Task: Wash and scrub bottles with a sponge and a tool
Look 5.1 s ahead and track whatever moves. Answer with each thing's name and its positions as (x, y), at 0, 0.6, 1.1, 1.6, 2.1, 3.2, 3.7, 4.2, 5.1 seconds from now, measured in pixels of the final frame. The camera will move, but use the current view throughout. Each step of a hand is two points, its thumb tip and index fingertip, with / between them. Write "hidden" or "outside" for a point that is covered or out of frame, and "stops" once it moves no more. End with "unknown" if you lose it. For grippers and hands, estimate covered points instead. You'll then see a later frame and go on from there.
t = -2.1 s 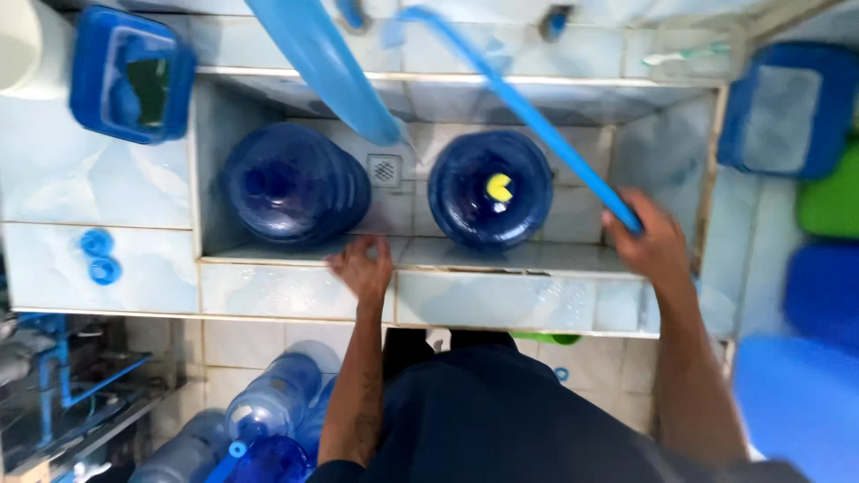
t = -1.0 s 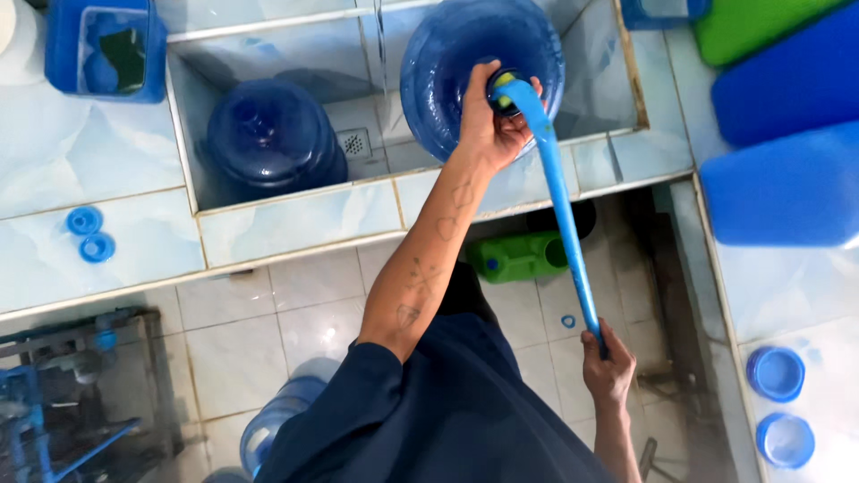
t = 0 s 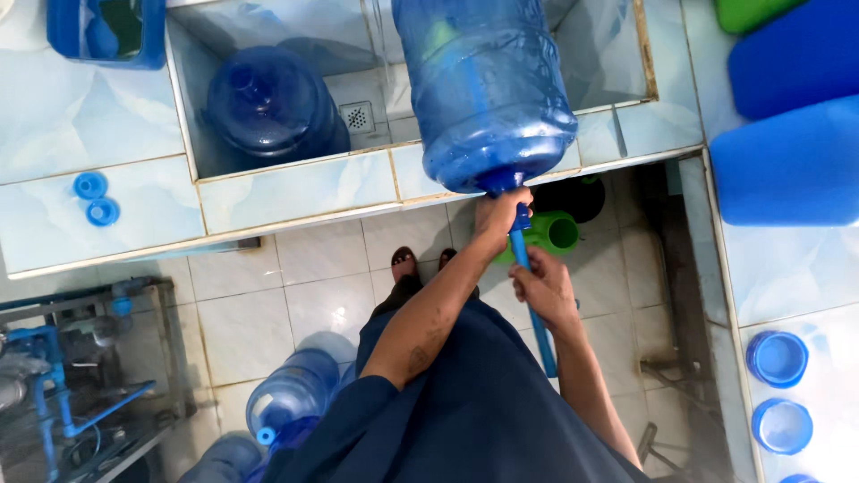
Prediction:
large translucent blue water bottle: (483, 81) (485, 82) (488, 88) (481, 75) (472, 83) (475, 72) (493, 77) (503, 71) (493, 71)
long blue hooked scrubbing rod: (511, 221) (516, 213) (510, 213) (501, 167) (500, 169) (490, 163) (490, 162) (514, 161) (501, 168)
yellow and green sponge: (443, 40) (453, 33) (455, 40) (455, 21) (465, 16) outside outside outside (441, 16)
right hand: (512, 267)/(515, 258) (525, 279)/(519, 268) (522, 271)/(505, 267) (509, 252)/(503, 244) (502, 255)/(506, 239) (496, 252)/(498, 235) (498, 257)/(492, 244) (507, 258)/(502, 240) (516, 261)/(516, 244)

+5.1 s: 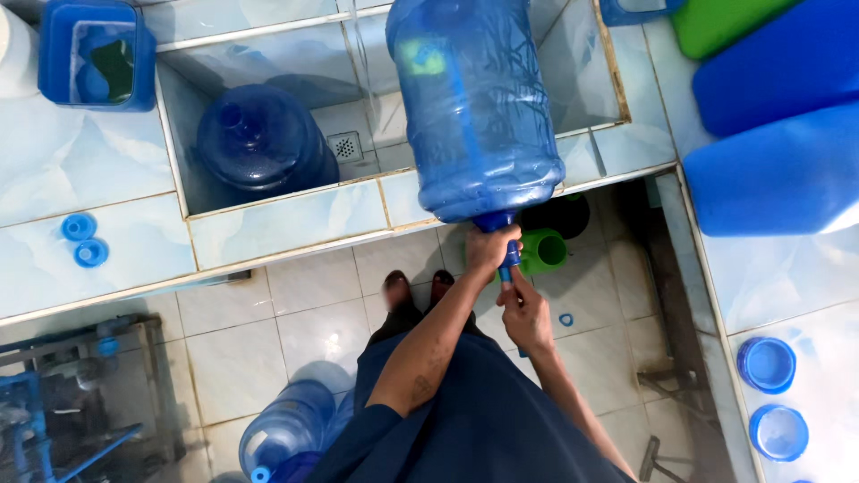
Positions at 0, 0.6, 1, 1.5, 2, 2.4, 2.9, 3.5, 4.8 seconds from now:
large translucent blue water bottle: (474, 105) (475, 104) (470, 101) (483, 107) (482, 105) (480, 117) (474, 117) (480, 117) (468, 141)
long blue hooked scrubbing rod: (487, 195) (494, 204) (486, 190) (490, 184) (502, 203) (497, 195) (495, 215) (503, 221) (505, 259)
yellow and green sponge: (423, 56) (450, 64) (455, 3) (437, 17) (486, 17) (457, 26) (465, 75) (455, 82) (435, 123)
left hand: (528, 233)/(517, 232) (525, 228)/(518, 233) (509, 228)/(511, 222) (514, 231)/(509, 236) (530, 225)/(521, 225) (525, 241)/(519, 245) (534, 240)/(520, 243) (537, 238)/(526, 243) (529, 257)/(522, 258)
right hand: (507, 284)/(505, 267) (506, 286)/(510, 257) (513, 281)/(489, 265) (510, 276)/(492, 291) (518, 298)/(495, 300) (521, 286)/(497, 294) (521, 288)/(518, 296) (519, 304)/(525, 279) (511, 326)/(523, 325)

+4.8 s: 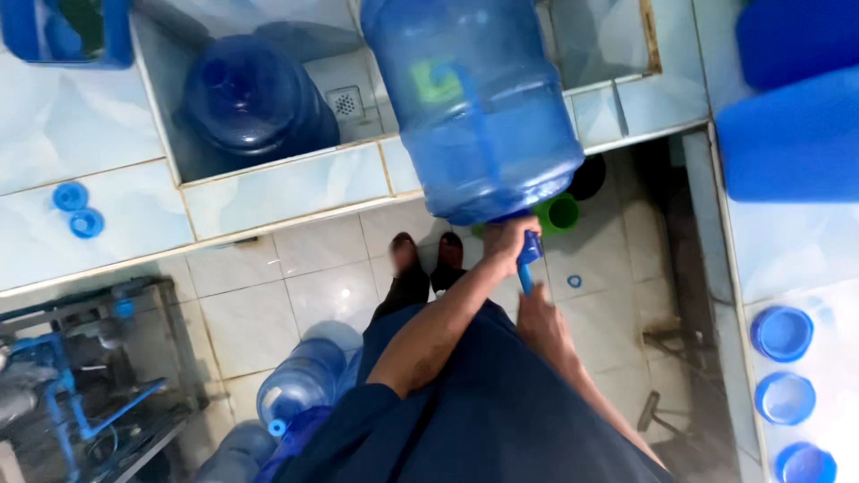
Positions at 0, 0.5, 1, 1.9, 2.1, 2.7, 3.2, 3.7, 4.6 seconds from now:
large translucent blue water bottle: (471, 103) (477, 107) (470, 99) (481, 102) (484, 98) (494, 99) (472, 90) (489, 95) (473, 94)
long blue hooked scrubbing rod: (510, 231) (504, 237) (492, 229) (510, 238) (526, 274) (541, 282) (508, 242) (504, 222) (507, 254)
yellow and green sponge: (436, 82) (442, 76) (432, 71) (441, 83) (453, 109) (458, 133) (462, 67) (499, 44) (492, 75)
left hand: (536, 231)/(527, 231) (528, 221)/(523, 226) (523, 223)/(519, 227) (531, 225)/(527, 227) (534, 228)/(529, 230) (545, 230)/(541, 233) (529, 226)/(522, 223) (535, 222)/(529, 223) (532, 223)/(525, 213)
right hand: (515, 300)/(527, 298) (503, 308)/(520, 287) (501, 299)/(518, 288) (512, 313)/(530, 295) (529, 320)/(542, 311) (539, 295)/(550, 283) (521, 279)/(506, 297) (513, 272)/(499, 292) (509, 296)/(509, 316)

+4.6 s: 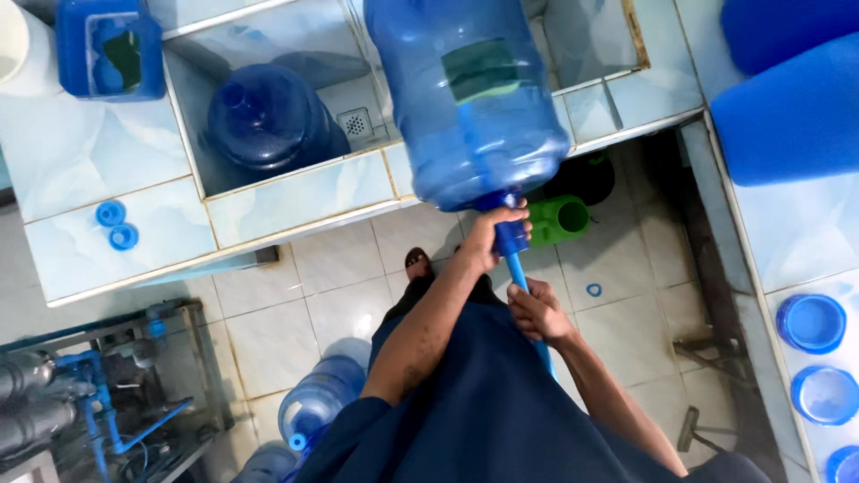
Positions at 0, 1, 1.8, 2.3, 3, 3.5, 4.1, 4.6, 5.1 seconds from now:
large translucent blue water bottle: (464, 91) (452, 99) (448, 103) (457, 104) (453, 102) (455, 96) (453, 94) (467, 96) (442, 86)
long blue hooked scrubbing rod: (507, 241) (511, 265) (507, 254) (513, 250) (512, 250) (506, 261) (504, 262) (510, 270) (511, 270)
yellow and green sponge: (481, 71) (474, 88) (460, 75) (483, 80) (454, 87) (469, 104) (460, 103) (494, 102) (456, 104)
left hand: (529, 210)/(524, 202) (520, 204)/(517, 199) (517, 203)/(508, 205) (525, 213)/(513, 215) (521, 202)/(511, 206) (519, 204)/(511, 201) (513, 206)/(509, 199) (520, 207)/(514, 204) (512, 188)/(506, 187)
right hand: (511, 282)/(513, 302) (509, 297)/(515, 314) (517, 266)/(491, 281) (518, 278)/(508, 265) (516, 264)/(506, 282) (515, 281)/(505, 299) (510, 277)/(501, 295) (512, 288)/(505, 307) (513, 284)/(510, 304)

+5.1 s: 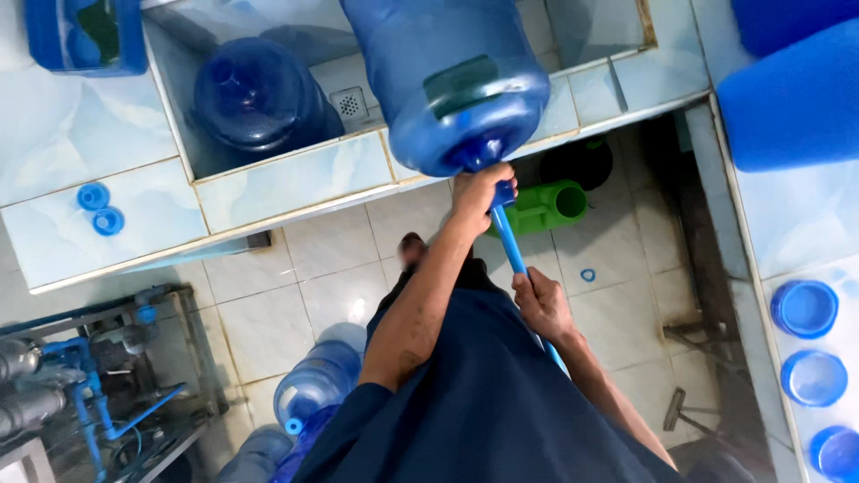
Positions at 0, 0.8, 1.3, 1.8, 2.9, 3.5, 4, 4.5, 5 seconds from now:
large translucent blue water bottle: (447, 67) (420, 70) (433, 70) (425, 59) (421, 52) (396, 59) (400, 51) (445, 48) (415, 48)
long blue hooked scrubbing rod: (515, 259) (504, 250) (515, 257) (529, 250) (540, 249) (589, 257) (603, 255) (555, 252) (584, 255)
yellow and green sponge: (462, 86) (464, 85) (445, 109) (477, 89) (465, 85) (424, 104) (432, 114) (480, 78) (450, 87)
left hand: (518, 175)/(512, 174) (491, 164)/(489, 157) (488, 152)/(494, 160) (493, 142)/(501, 141) (496, 132)/(490, 133) (504, 130)/(485, 138) (522, 114)/(507, 127) (501, 122)/(505, 129) (508, 121)/(500, 129)
right hand: (518, 274)/(514, 294) (513, 268)/(499, 256) (513, 266)/(513, 254) (529, 268)/(527, 257) (548, 272)/(548, 244) (567, 257)/(566, 223) (580, 252)/(579, 226) (555, 264)/(539, 242) (565, 264)/(565, 241)

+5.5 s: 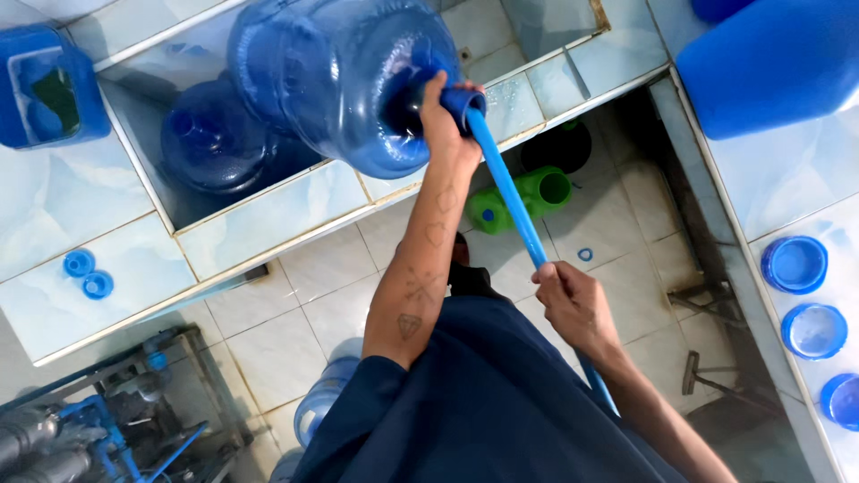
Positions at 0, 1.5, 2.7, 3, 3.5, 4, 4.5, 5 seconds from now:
large translucent blue water bottle: (349, 81) (373, 61) (352, 64) stops
long blue hooked scrubbing rod: (534, 248) (473, 191) (436, 170) (453, 183) (471, 184) (459, 32) outside outside
yellow and green sponge: (403, 110) (384, 49) (317, 51) (322, 63) (317, 151) (270, 102) (315, 0) hidden
left hand: (443, 72)/(456, 85) (409, 49)/(385, 31) (326, 59)/(315, 55) (329, 86)/(320, 55) (322, 150)/(313, 148) (279, 106)/(245, 69) (320, 1)/outside outside/(314, 25)
right hand: (535, 271)/(543, 293) (479, 213)/(484, 224) (436, 176)/(439, 199) (454, 188)/(453, 209) (468, 190)/(467, 199) (444, 29)/(446, 26) outside outside

